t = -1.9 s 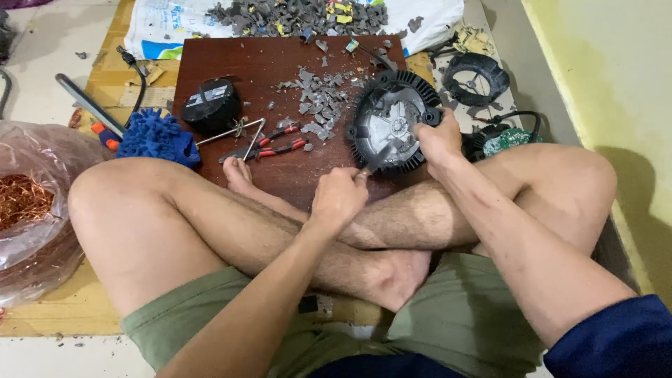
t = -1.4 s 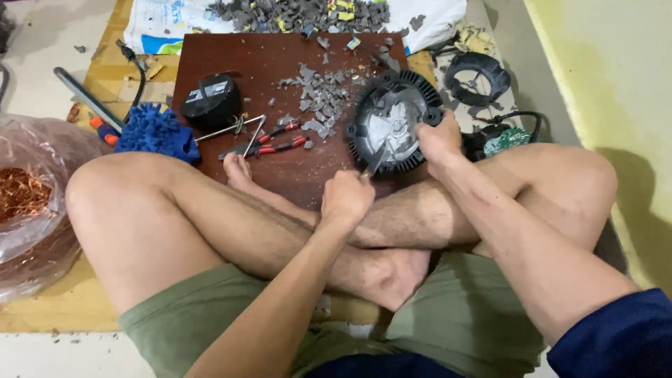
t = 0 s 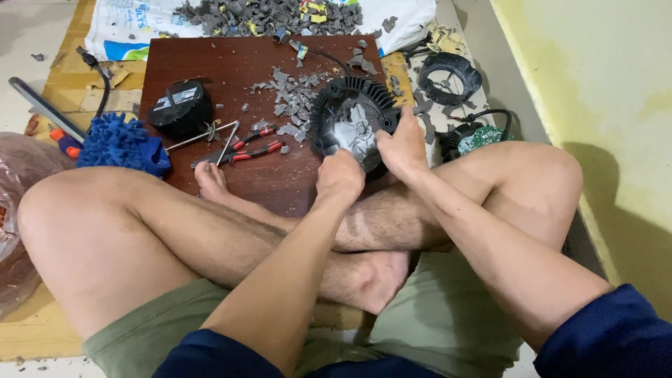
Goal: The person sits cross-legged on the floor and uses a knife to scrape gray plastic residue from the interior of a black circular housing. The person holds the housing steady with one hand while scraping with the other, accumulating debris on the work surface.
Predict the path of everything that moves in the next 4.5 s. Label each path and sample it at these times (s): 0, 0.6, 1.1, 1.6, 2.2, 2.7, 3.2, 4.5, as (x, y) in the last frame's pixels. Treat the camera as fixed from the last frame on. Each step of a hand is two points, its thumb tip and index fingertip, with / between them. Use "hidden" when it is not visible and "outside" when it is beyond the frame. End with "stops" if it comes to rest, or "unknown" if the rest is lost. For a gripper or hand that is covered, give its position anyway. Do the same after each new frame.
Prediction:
wooden-handled knife: hidden hidden (342, 218) (340, 219) (339, 221) (341, 222) (344, 223) (259, 188)
left hand: (349, 169)/(347, 172) (346, 161)/(344, 167) (347, 170)/(354, 183) (349, 169)/(347, 173) (348, 175)/(355, 186) (351, 168)/(345, 171) (348, 171)/(346, 178) (308, 159)/(305, 162)

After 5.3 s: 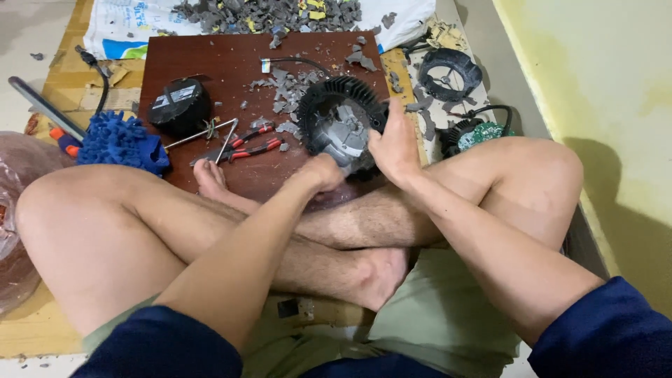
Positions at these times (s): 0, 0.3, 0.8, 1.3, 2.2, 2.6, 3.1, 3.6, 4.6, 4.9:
black finned circular housing: (342, 126) (345, 126) (343, 126) (344, 127) (338, 128) (340, 128) (337, 128) (334, 128) (363, 124) (360, 120)
wooden-handled knife: hidden hidden hidden (271, 195) (269, 203) (269, 208) (271, 205) (274, 202) (282, 159) (282, 159)
blue-handled screwdriver: (226, 142) (226, 142) (226, 142) (226, 142) (226, 142) (226, 142) (226, 142) (226, 142) (212, 134) (228, 147)
left hand: (339, 169)/(333, 175) (339, 170)/(323, 169) (317, 161)/(315, 169) (316, 159)/(316, 167) (340, 179)/(334, 183) (317, 170)/(313, 177) (320, 168)/(316, 175) (317, 161)/(316, 171) (225, 155)/(220, 159) (213, 171)/(210, 176)
right hand: (372, 131)/(380, 109) (373, 130)/(383, 108) (370, 131)/(385, 108) (374, 130)/(383, 116) (368, 133)/(375, 109) (372, 130)/(380, 111) (369, 133)/(376, 111) (366, 133)/(373, 109) (393, 124)/(405, 117) (388, 122)/(401, 112)

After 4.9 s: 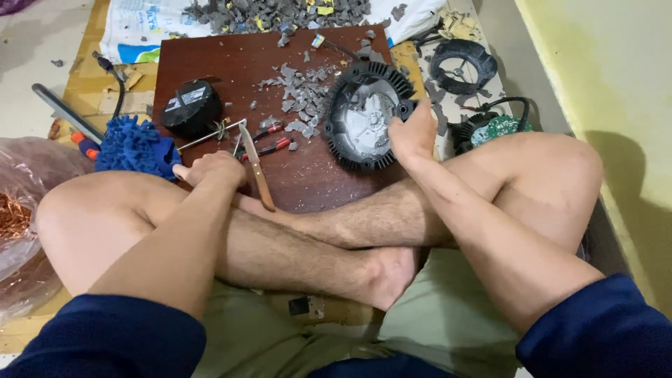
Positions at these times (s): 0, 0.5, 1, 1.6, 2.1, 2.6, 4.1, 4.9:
black finned circular housing: (369, 116) (362, 118) (357, 118) (351, 121) (340, 123) (342, 122) (347, 128) (340, 128)
blue-handled screwdriver: (236, 146) (246, 83) (321, 160) (344, 173) (344, 168) (347, 172) (316, 175) (339, 184)
left hand: (223, 169)/(221, 174) (232, 118)/(231, 119) (305, 176)/(319, 176) (329, 193)/(342, 188) (328, 190)/(339, 178) (328, 200)/(340, 192) (303, 201)/(308, 201) (326, 210)/(334, 206)
right hand: (398, 117)/(411, 107) (393, 119)/(408, 102) (386, 123)/(404, 98) (384, 125)/(398, 97) (374, 130)/(378, 87) (379, 129)/(385, 85) (381, 125)/(390, 109) (366, 132)/(377, 98)

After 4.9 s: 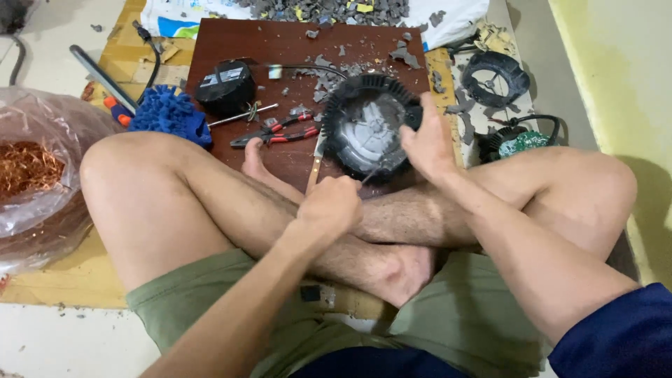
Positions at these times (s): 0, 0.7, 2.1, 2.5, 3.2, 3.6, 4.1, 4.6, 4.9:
blue-handled screwdriver: (369, 177) (374, 180) (362, 172) (347, 169) (369, 179) (360, 177) (369, 178) stops
left hand: (350, 203)/(357, 201) (370, 205)/(382, 196) (347, 192)/(357, 188) (332, 193)/(332, 197) (354, 209)/(359, 204) (334, 188)/(352, 189) (356, 196)/(357, 200) (350, 194)/(365, 189) (354, 197)/(367, 187)
right hand: (397, 130)/(411, 98) (411, 122)/(415, 104) (394, 126)/(400, 97) (397, 130)/(403, 97) (405, 126)/(409, 100) (400, 126)/(402, 95) (404, 120)/(408, 92) (403, 130)/(404, 97) (403, 128)/(407, 95)

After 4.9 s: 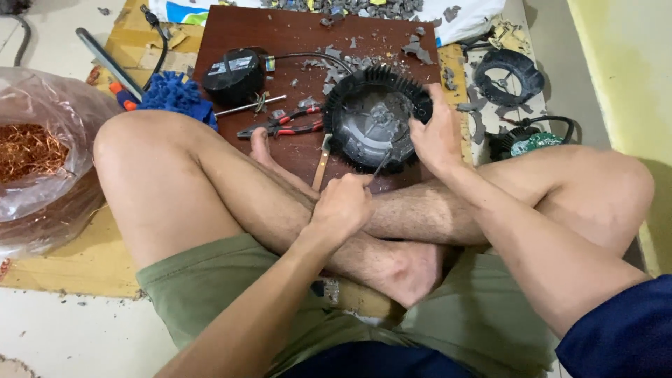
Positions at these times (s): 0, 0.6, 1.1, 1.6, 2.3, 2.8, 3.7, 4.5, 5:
black finned circular housing: (376, 119) (374, 119) (373, 124) (386, 115) (378, 121) (387, 113) (385, 90) (447, 82) (414, 107)
blue-handled screwdriver: (379, 167) (389, 168) (389, 167) (389, 165) (376, 169) (354, 152) (364, 148) (365, 170) (282, 95)
left hand: (363, 191)/(376, 182) (378, 191)/(386, 189) (374, 185)/(372, 192) (375, 196)/(380, 179) (353, 189)/(365, 188) (331, 177)/(338, 180) (347, 168)/(356, 158) (348, 176)/(357, 171) (293, 135)/(279, 115)
right hand: (414, 123)/(420, 89) (413, 124)/(415, 91) (411, 127)/(414, 100) (423, 120)/(430, 106) (416, 121)/(421, 109) (422, 114)/(430, 98) (417, 117)/(412, 76) (478, 105)/(500, 100) (444, 112)/(462, 105)

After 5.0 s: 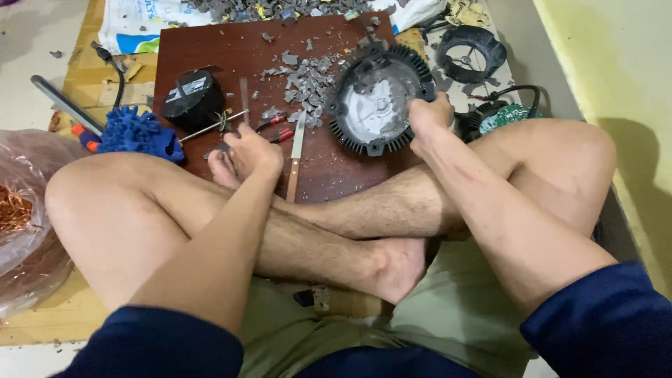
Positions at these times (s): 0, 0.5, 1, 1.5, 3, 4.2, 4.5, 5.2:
black finned circular housing: (381, 100) (372, 112) (364, 121) (365, 116) (349, 129) (344, 129) (346, 137) (348, 136)
blue-handled screwdriver: (245, 108) (252, 137) (256, 115) (299, 147) (347, 171) (344, 156) (342, 169) (351, 172)
left hand: (263, 146)/(246, 128) (291, 165)/(286, 157) (256, 137)/(246, 135) (298, 166)/(299, 159) (341, 189)/(350, 184) (337, 182)/(349, 175) (323, 187)/(335, 180) (344, 190)/(346, 192)
right hand: (412, 101)/(430, 91) (407, 111)/(425, 91) (397, 109)/(420, 107) (403, 103)/(411, 91) (380, 111)/(387, 101) (382, 89)/(392, 102) (366, 94)/(390, 107) (372, 98)/(391, 110)

